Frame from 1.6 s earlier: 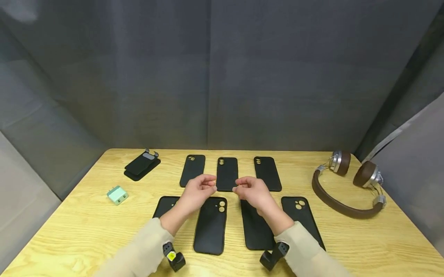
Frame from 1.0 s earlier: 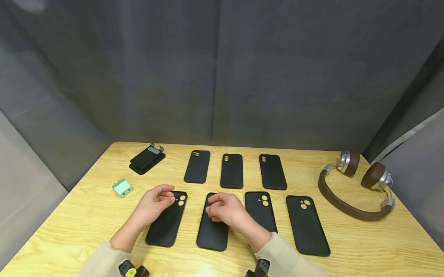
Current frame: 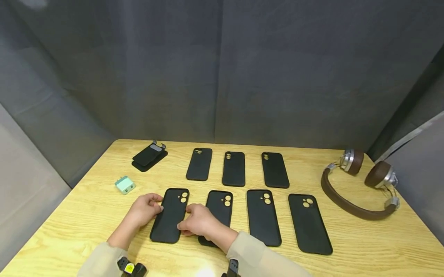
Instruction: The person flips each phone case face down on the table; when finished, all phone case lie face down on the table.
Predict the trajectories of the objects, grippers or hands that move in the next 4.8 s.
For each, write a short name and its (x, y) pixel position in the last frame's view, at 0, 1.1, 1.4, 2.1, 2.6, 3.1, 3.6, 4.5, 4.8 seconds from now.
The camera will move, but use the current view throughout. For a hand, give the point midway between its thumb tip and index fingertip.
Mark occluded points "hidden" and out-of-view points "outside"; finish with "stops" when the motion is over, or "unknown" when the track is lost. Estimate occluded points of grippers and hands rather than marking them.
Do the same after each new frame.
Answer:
black phone case: (170, 215) (167, 214) (166, 212) (170, 211) (173, 210) (174, 212) (176, 212) (175, 204) (177, 200)
left hand: (170, 203) (168, 201) (167, 196) (176, 194) (180, 194) (182, 195) stops
right hand: (189, 216) (191, 214) (189, 213) (185, 216) (176, 217) (175, 215) (177, 215) (178, 206) (180, 203)

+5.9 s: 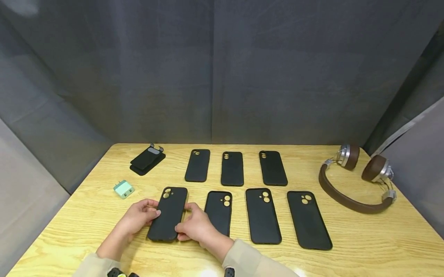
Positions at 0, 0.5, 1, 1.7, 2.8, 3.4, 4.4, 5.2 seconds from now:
black phone case: (216, 216) (216, 216) (216, 216) (216, 216) (216, 216) (214, 219) (209, 216) (198, 216)
left hand: (168, 207) (169, 209) (168, 207) (170, 197) (213, 208) (212, 209) (206, 203) (203, 200)
right hand: (187, 215) (187, 217) (187, 214) (191, 207) (233, 213) (234, 215) (228, 215) (210, 220)

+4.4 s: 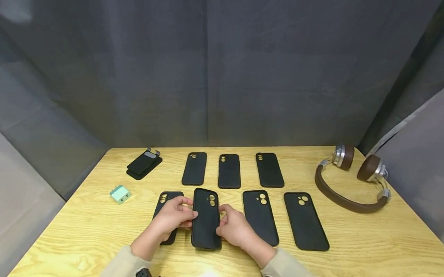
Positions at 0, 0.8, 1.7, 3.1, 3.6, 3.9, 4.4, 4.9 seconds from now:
black phone case: (206, 219) (195, 220) (197, 221) (202, 213) (202, 207) (201, 205) (202, 208) (204, 217)
right hand: (225, 218) (207, 223) (207, 221) (206, 220) (207, 213) (209, 212) (221, 218) (222, 225)

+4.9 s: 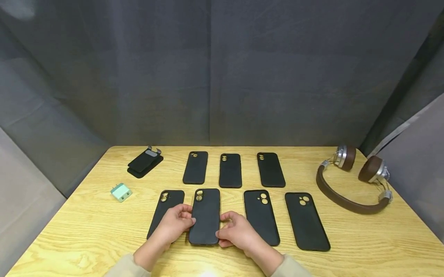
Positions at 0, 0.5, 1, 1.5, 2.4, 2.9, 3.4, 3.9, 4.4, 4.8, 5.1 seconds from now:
left hand: (202, 212) (206, 216) (206, 217) (206, 217) (220, 202) (238, 200) (250, 202) (252, 204) (251, 204) (250, 203) (252, 200)
right hand: (223, 224) (224, 220) (222, 220) (223, 217) (240, 205) (266, 209) (277, 216) stops

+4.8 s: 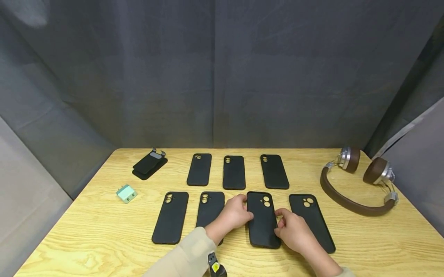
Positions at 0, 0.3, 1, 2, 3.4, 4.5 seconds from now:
black phone case: (264, 219) (263, 217) (254, 214) (248, 220) (248, 220) (253, 206)
left hand: (254, 204) (256, 202) (253, 195) (254, 200) (254, 200) (252, 206)
right hand: (280, 219) (280, 218) (265, 218) (255, 227) (254, 223) (264, 210)

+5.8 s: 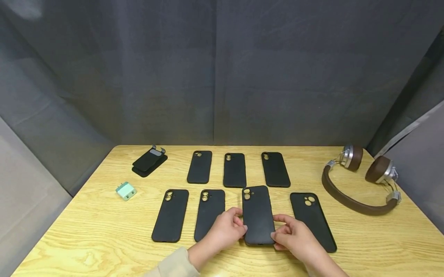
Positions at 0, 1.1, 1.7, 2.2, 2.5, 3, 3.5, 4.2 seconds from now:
left hand: (252, 217) (253, 220) (254, 214) (274, 207) (286, 204) (293, 196) (298, 203) (299, 204)
right hand: (277, 224) (276, 228) (280, 222) (298, 213) (313, 210) (330, 217) (330, 221) (332, 222)

